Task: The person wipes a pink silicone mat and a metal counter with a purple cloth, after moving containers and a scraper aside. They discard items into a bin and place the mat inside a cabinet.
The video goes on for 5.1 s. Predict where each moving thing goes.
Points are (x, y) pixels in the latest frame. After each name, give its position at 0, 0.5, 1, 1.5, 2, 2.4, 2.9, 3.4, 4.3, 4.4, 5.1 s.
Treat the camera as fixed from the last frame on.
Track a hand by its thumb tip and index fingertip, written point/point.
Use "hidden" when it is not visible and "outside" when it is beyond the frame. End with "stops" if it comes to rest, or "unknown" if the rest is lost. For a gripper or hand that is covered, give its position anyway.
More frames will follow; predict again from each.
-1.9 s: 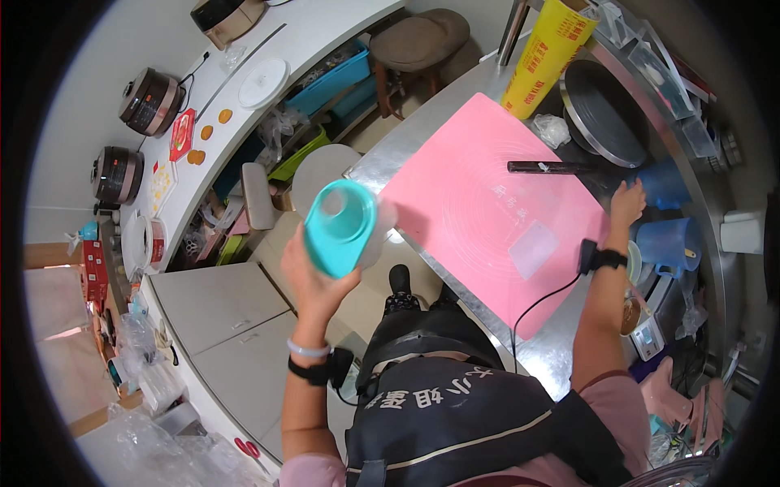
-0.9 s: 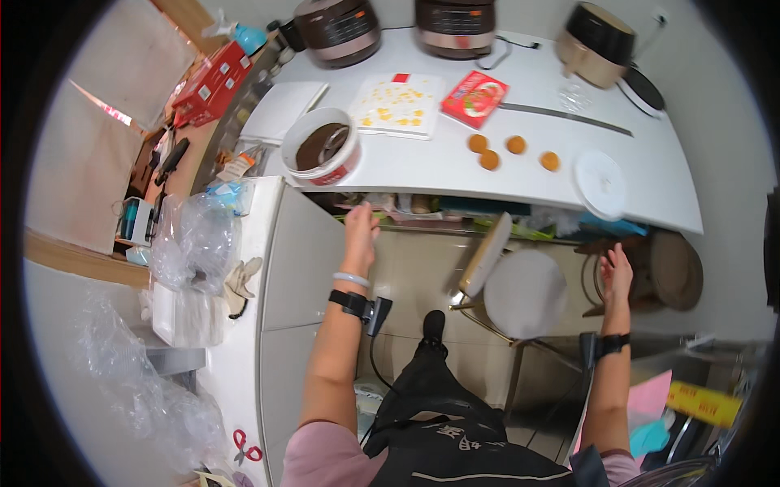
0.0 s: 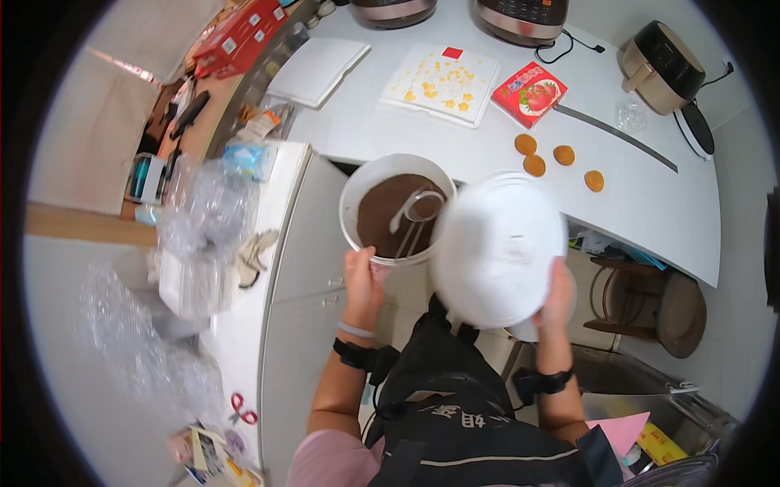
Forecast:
white tub of brown powder: (396, 211) (400, 356) (330, 385) (330, 377) (353, 323) (353, 276) (354, 225) hidden hidden hidden hidden
round white lid: (500, 250) (417, 333) (334, 383) (328, 375) (355, 323) (357, 280) (360, 228) hidden hidden hidden hidden
white cabinet door: (307, 237) (307, 237) (307, 237) (334, 242) (418, 216) (386, 220) stops
left hand: (369, 251)/(366, 252) (375, 364)/(382, 360) (330, 408)/(333, 397) (323, 401)/(326, 395) (337, 349)/(338, 341) (312, 335)/(300, 317) (280, 348)/(262, 324) (268, 343)/(267, 343) (282, 336)/(267, 311) (282, 331)/(268, 305) (283, 322)/(263, 300)
right hand: (558, 260)/(544, 251) (464, 312)/(465, 300) (362, 339)/(374, 341) (341, 297)/(351, 273) (428, 274)/(442, 278) (386, 281)/(392, 275) (373, 239)/(381, 235) (347, 225)/(347, 224) (404, 280)/(425, 271) (420, 280)/(442, 273) (495, 400)/(496, 403)

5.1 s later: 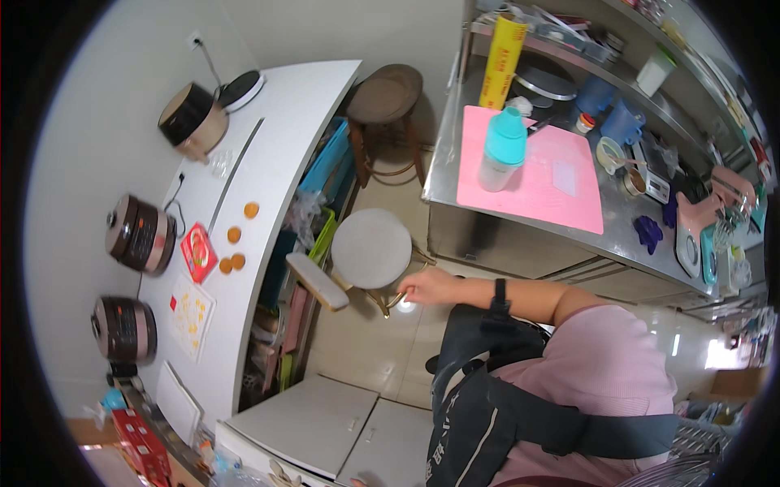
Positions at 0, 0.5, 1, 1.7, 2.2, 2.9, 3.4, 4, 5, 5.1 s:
clear container with teal lid: (503, 149) (503, 149) (500, 142) (474, 131) (351, 329) (396, 439) (351, 394) hidden hidden hidden
white cabinet door: (311, 420) (311, 420) (311, 420) (311, 420) (311, 420) (290, 424) (277, 393) (284, 393) (285, 423) (285, 423)
black rolling pin: (540, 124) (540, 124) (530, 131) (547, 129) (540, 142) stops
left hand: (351, 479)/outside (415, 294)/(384, 271) (512, 173)/(485, 135) (481, 167)/(452, 125) (391, 341)/(339, 351) (422, 434)/(394, 451) (363, 393)/(355, 406) (331, 386)/(339, 397) (409, 402)/(408, 407) (408, 408)/(408, 413)
right hand: (404, 300)/(412, 297) (535, 146)/(535, 146) (520, 147)/(514, 138) (539, 158)/(532, 149) (461, 172)/(453, 167) (351, 446)/(341, 448) (309, 377)/(299, 390) (324, 372)/(302, 362) (355, 386)/(354, 383) (356, 374)/(359, 369)

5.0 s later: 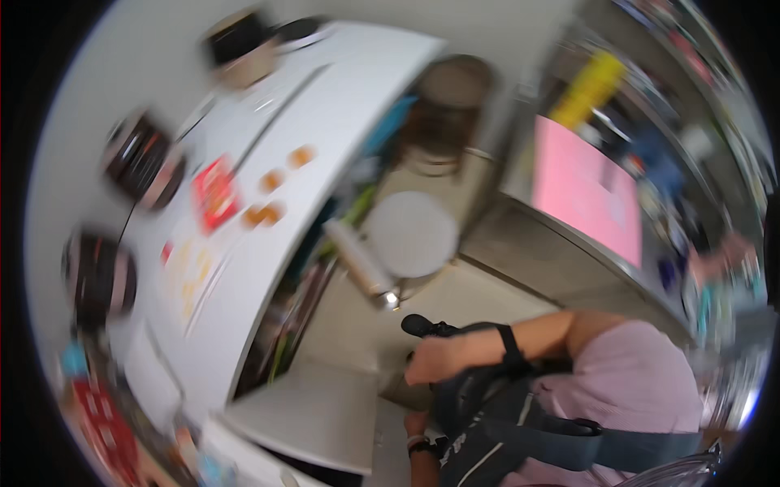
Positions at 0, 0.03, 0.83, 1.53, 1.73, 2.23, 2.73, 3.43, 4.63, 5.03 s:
black rolling pin: (608, 175) (608, 175) (612, 174) (616, 190) (623, 186) (648, 187) (656, 200) (645, 161) (645, 226) (680, 286)
purple cloth: (673, 277) (673, 277) (673, 277) (667, 289) (660, 278) (656, 207) (663, 182) (632, 191) (665, 282) (665, 282)
left hand: (430, 401)/(426, 406) (429, 407)/(425, 412) (546, 237)/(540, 240) (610, 211)/(606, 210) (615, 206)/(610, 204) (633, 209)/(631, 202) (647, 218)/(641, 219) (653, 139)/(650, 148) (630, 188)/(623, 190) (614, 224)/(610, 215)
right hand: (422, 381)/(419, 378) (425, 368)/(428, 363) (605, 187)/(608, 191) (661, 297)/(666, 302) (661, 281)/(655, 278) (652, 197)/(649, 194) (670, 177)/(666, 173) (639, 197)/(633, 185) (651, 254)/(642, 259) (676, 299)/(674, 301)

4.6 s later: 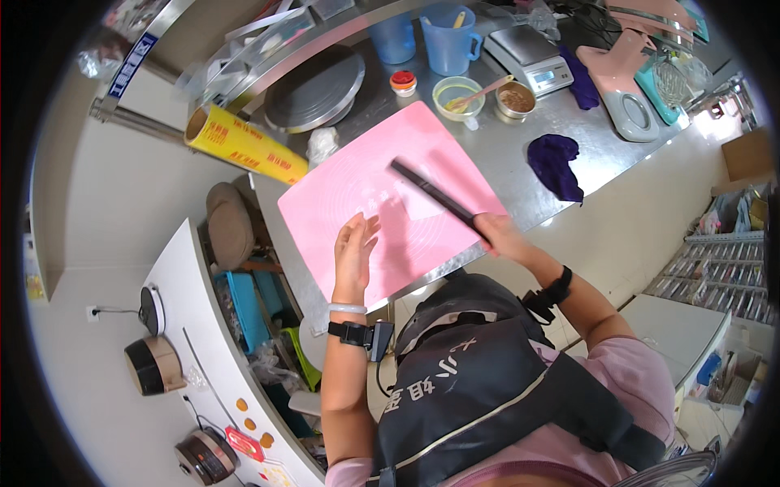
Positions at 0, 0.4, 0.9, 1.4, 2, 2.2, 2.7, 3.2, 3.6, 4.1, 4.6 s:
black rolling pin: (436, 197) (584, 124) stops
purple cloth: (555, 164) (555, 164) (552, 164) (514, 171) (371, 167) (349, 190) (333, 203) (349, 180) (350, 243) (396, 252) (457, 222)
white plastic scraper: (422, 193) (422, 193) (417, 183) (391, 196) (345, 221) (342, 224) (333, 232) (321, 249) (321, 239) (377, 225) (385, 226)
left hand: (361, 219)/(364, 215) (418, 209)/(407, 199) (443, 208)/(407, 193) (397, 207)/(388, 199) (364, 233)/(358, 214) (383, 237)/(370, 209) (318, 225)/(331, 218) (297, 251)/(311, 232) (296, 241)/(317, 227) (388, 242)/(385, 221) (371, 237)/(373, 235)
right hand: (475, 222)/(474, 229) (590, 154)/(592, 150) (533, 174)/(543, 152) (522, 158)/(515, 159) (366, 154)/(372, 139) (342, 201)/(353, 168) (345, 203)/(342, 186) (354, 159)/(348, 161) (354, 210)/(333, 220) (411, 181)/(379, 194) (460, 184)/(451, 197)

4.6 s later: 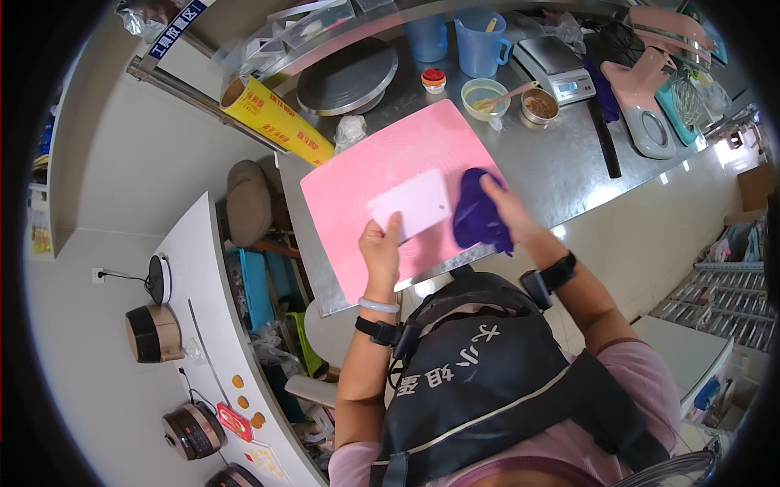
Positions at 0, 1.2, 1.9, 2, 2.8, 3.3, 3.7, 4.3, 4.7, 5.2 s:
purple cloth: (479, 212) hidden hidden hidden (570, 180) stops
white plastic scraper: (411, 205) (337, 16) hidden hidden hidden hidden hidden hidden hidden hidden
pink silicone mat: (402, 197) (402, 197) (402, 197) (402, 197) (402, 197) (411, 198) (415, 238) (405, 212) (418, 225) (544, 341)
left hand: (395, 216)/(397, 216) (365, 300)/(356, 296) (378, 390)/(383, 389) (375, 385)/(382, 385) (351, 323)/(343, 317) (357, 290)/(360, 290) (334, 315)/(336, 315) (324, 243)/(321, 246) (330, 238)/(330, 242) (499, 303)/(498, 296)
right hand: (485, 176)/(475, 189) (355, 18)/(352, 21) (257, 9)/(269, 8) (253, 12)/(268, 8) (338, 15)/(326, 6) (515, 210)/(520, 212) (518, 229)/(518, 225) (476, 174)/(485, 157) (494, 215)/(506, 216) (565, 391)/(568, 389)

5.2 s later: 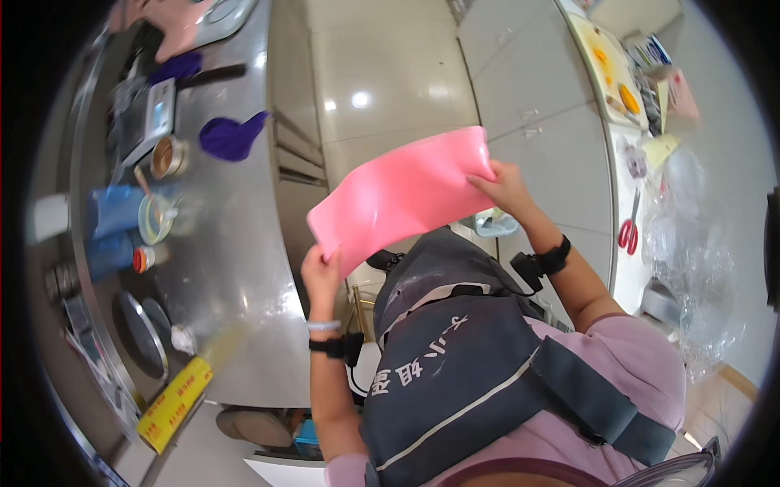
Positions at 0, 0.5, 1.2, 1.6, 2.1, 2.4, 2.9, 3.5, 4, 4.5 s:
pink silicone mat: (400, 195) (529, 210) (529, 206) (532, 191) (393, 119) (307, 148) (273, 243) (384, 361) (492, 389) (515, 379)
left hand: (339, 248)/(332, 247) (490, 216)/(485, 214) (413, 218)/(412, 218) (487, 228)/(485, 181) (390, 89)/(394, 91) (265, 123)/(282, 126) (279, 305)/(228, 304) (437, 402)/(424, 400) (522, 399)/(515, 408) (558, 354)/(561, 362)
right hand: (470, 180)/(471, 171) (555, 212)/(555, 208) (546, 205)/(551, 209) (568, 186)/(563, 178) (480, 66)/(448, 75) (358, 122)/(348, 94) (270, 212)/(259, 202) (343, 387)/(343, 375) (491, 394)/(495, 387) (517, 386)/(515, 387)

